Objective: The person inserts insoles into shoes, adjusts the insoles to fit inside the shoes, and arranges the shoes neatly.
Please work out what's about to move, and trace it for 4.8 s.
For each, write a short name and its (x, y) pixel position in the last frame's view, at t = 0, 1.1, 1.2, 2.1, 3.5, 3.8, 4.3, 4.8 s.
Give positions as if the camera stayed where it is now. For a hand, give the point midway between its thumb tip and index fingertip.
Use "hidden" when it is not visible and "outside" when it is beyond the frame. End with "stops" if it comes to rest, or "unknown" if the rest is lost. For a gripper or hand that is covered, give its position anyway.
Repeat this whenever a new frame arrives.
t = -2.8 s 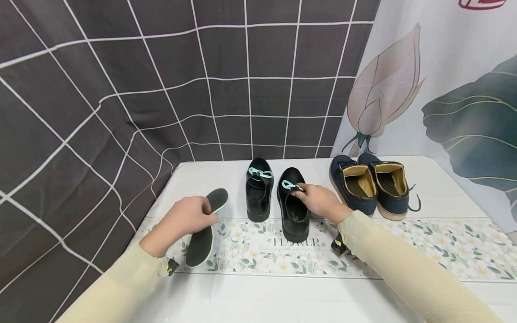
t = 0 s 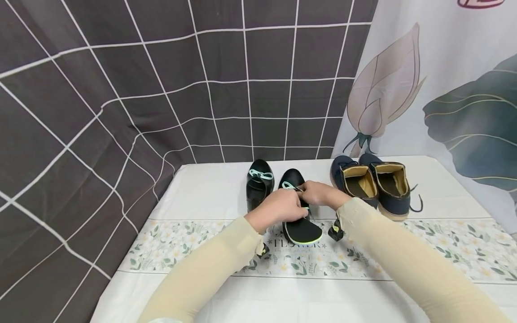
left hand: (302, 215) (307, 214) (307, 213) (303, 210) (301, 204) (304, 208) (304, 218) (305, 210)

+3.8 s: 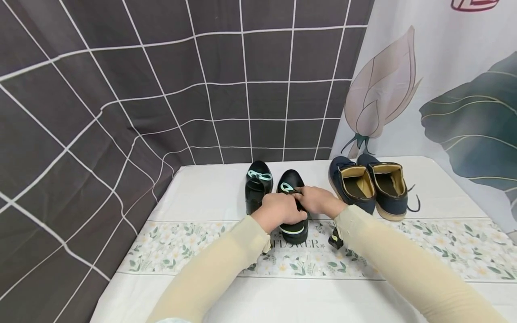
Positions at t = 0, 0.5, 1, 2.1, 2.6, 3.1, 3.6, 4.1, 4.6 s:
left hand: (302, 209) (302, 218) (304, 211) (304, 211) (309, 221) (308, 225) (308, 224) (291, 205) (285, 204)
right hand: (297, 191) (297, 191) (298, 191) (298, 191) (297, 190) (297, 191) (297, 191) (304, 194) (308, 194)

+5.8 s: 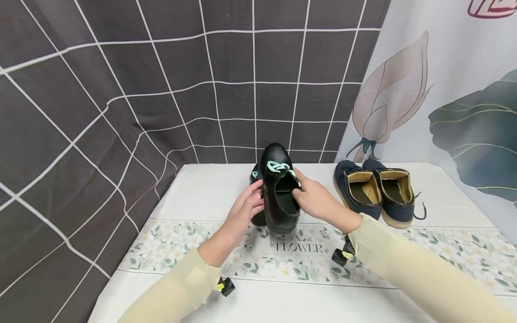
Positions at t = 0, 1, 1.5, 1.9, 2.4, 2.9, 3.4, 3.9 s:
black shoe with mint laces: (279, 188) (216, 165) (224, 186) (229, 192) (234, 196) stops
left hand: (263, 187) (196, 170) (210, 182) (221, 189) (228, 195) (236, 193) (247, 196) (247, 194)
right hand: (297, 175) (236, 157) (240, 176) (243, 182) (240, 185) (253, 182) (296, 182) (334, 184)

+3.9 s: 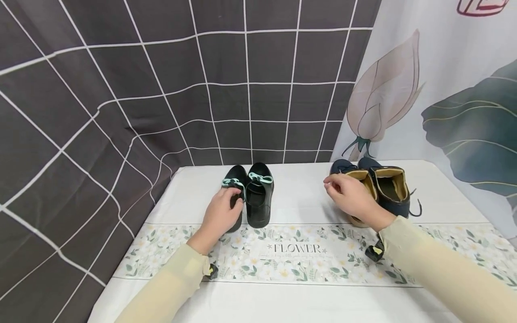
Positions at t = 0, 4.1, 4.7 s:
right hand: (329, 184) (373, 194) unknown

